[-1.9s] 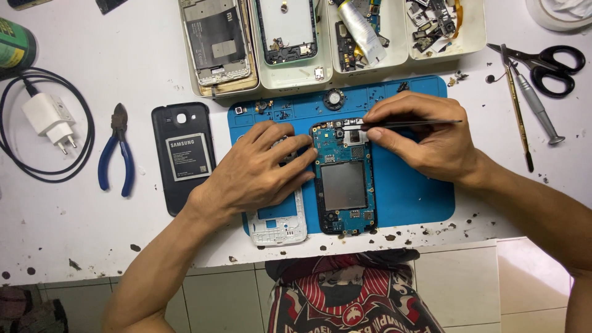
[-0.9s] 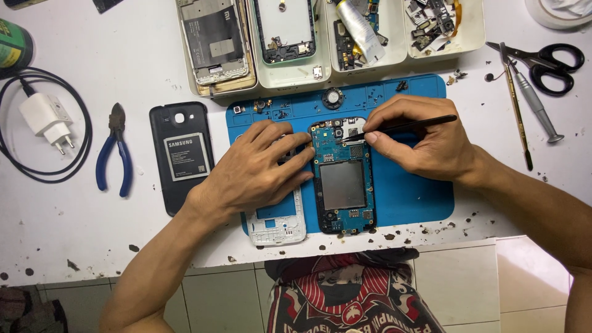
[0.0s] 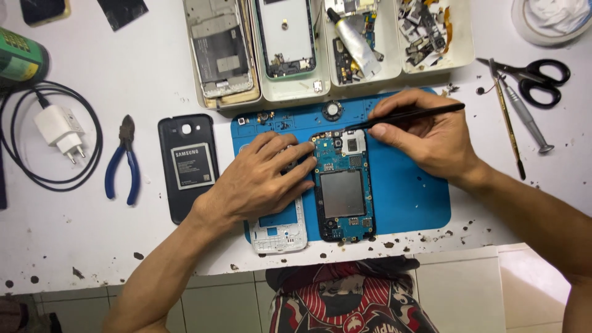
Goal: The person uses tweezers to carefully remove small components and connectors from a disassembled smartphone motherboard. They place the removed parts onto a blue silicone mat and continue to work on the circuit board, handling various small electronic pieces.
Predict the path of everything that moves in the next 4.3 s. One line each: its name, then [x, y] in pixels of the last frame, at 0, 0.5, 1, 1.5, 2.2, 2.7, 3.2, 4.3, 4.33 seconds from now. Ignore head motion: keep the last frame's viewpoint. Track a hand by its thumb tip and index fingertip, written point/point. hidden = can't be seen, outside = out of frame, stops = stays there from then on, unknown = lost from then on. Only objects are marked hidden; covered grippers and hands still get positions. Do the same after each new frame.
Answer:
black tweezers: [407, 117] [405, 116] [379, 172] [411, 122] [391, 148] [386, 153] [384, 160] [386, 145] [386, 145]
left hand: [315, 184]/[315, 161] [317, 181]/[322, 161] [326, 179]/[329, 173] [306, 162]/[301, 164] [310, 168]/[318, 152] [310, 168]/[319, 151] [318, 177]/[327, 159] [320, 182]/[327, 159] [320, 182]/[327, 159]
right hand: [374, 131]/[376, 114] [377, 123]/[367, 116] [353, 178]/[340, 168] [375, 138]/[370, 124] [356, 149]/[347, 146] [353, 153]/[344, 151] [355, 155]/[342, 151] [355, 141]/[343, 137] [355, 140]/[343, 136]

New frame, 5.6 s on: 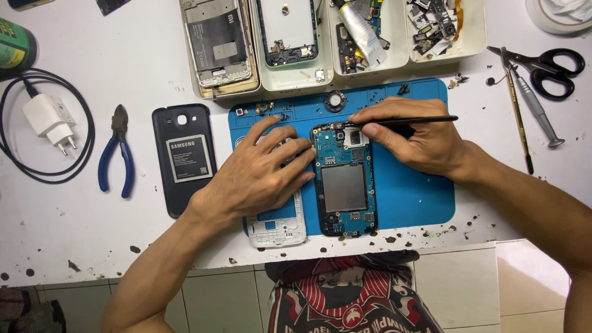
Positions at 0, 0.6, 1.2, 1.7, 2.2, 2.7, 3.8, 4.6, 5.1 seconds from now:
black tweezers: [401, 121] [391, 127] [387, 126] [411, 104] [414, 102] [416, 99] [402, 112] [403, 100] [402, 103]
right hand: [367, 120]/[355, 117] [356, 126]/[344, 119] [356, 123]/[343, 116] [372, 108]/[366, 108] [376, 106]/[370, 109] [380, 105]/[373, 109] [365, 116]/[362, 115] [367, 107]/[360, 109] [367, 107]/[359, 107]

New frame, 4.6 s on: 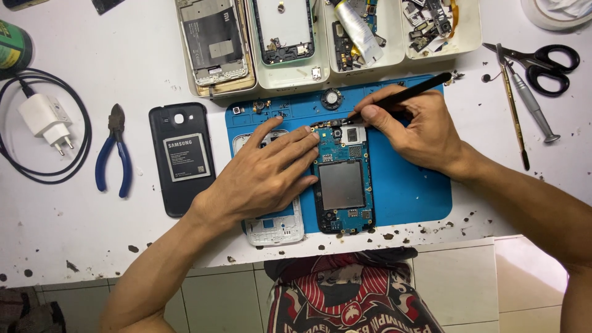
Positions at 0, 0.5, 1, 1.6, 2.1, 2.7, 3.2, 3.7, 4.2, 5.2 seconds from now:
black tweezers: [399, 97] [398, 100] [386, 114] [383, 118] [381, 120] [437, 84] [436, 138] [416, 136] [410, 117] [400, 107]
left hand: [319, 177]/[321, 154] [318, 177]/[320, 154] [318, 175]/[319, 154] [322, 176]/[307, 158] [320, 176]/[312, 154] [318, 177]/[314, 152] [318, 173]/[317, 152] [315, 166]/[314, 151] [309, 163]/[310, 151] [305, 155]/[305, 148]
right hand: [363, 105]/[356, 107] [363, 105]/[355, 105] [353, 115]/[342, 111] [351, 127]/[340, 116] [351, 128]/[339, 114] [395, 104]/[383, 108] [425, 170]/[425, 137] [418, 162]/[417, 127] [411, 137]/[408, 107] [402, 118]/[400, 97]

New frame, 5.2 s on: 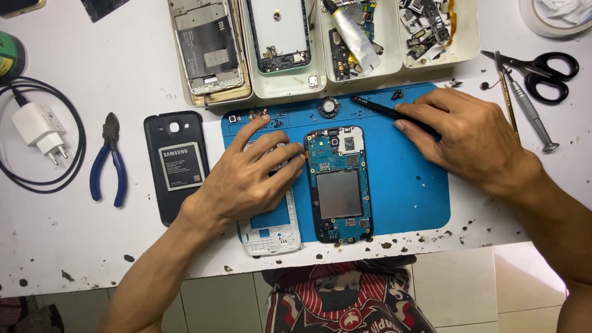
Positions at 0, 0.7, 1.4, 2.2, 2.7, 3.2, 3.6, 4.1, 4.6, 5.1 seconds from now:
black tweezers: [398, 116] [396, 122] [398, 111] [387, 123] [395, 111] [407, 109] [427, 114] [422, 121] [418, 126] [414, 139]
left hand: [302, 166]/[302, 158] [306, 167]/[301, 158] [309, 172]/[311, 156] [323, 195]/[327, 152] [271, 143]/[276, 138] [189, 138]/[194, 130] [210, 143]/[210, 139] [236, 144]/[251, 143] [226, 154]/[239, 152] [272, 163]/[275, 157]
right hand: [400, 127]/[398, 106] [395, 131]/[394, 113] [404, 133]/[400, 113] [394, 139]/[387, 120] [403, 139]/[394, 108] [401, 143]/[401, 122] [404, 131]/[409, 122] [396, 136]/[380, 131] [392, 142]/[374, 134] [385, 155]/[368, 136]

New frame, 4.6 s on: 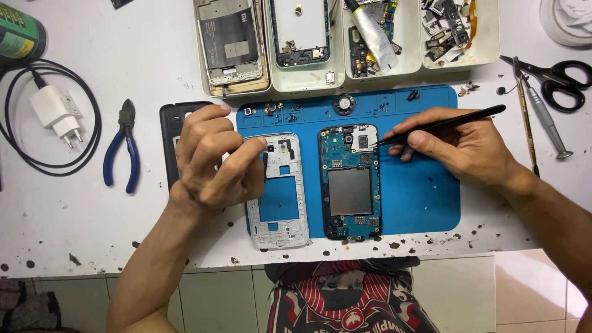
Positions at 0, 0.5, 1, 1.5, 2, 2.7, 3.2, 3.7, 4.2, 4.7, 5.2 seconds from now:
black tweezers: [437, 126] [431, 140] [423, 159] [419, 169] [418, 171] [418, 172] [417, 173] [412, 176] [401, 180] [398, 187] [398, 186]
left hand: [248, 143]/[261, 142] [292, 155]/[294, 150] [320, 176]/[325, 169] [318, 178]/[312, 179] [320, 174]/[321, 170] [337, 197]/[338, 159] [326, 182]/[321, 157] [328, 184]/[326, 160] [331, 190]/[333, 163] [333, 198]/[334, 166] [334, 207]/[335, 168]
right hand: [409, 141]/[391, 133] [401, 154]/[385, 134] [392, 168]/[379, 150] [387, 174]/[376, 158] [386, 174]/[375, 158] [386, 176]/[376, 158] [386, 176]/[375, 160] [382, 176]/[369, 162] [381, 175]/[365, 165] stops

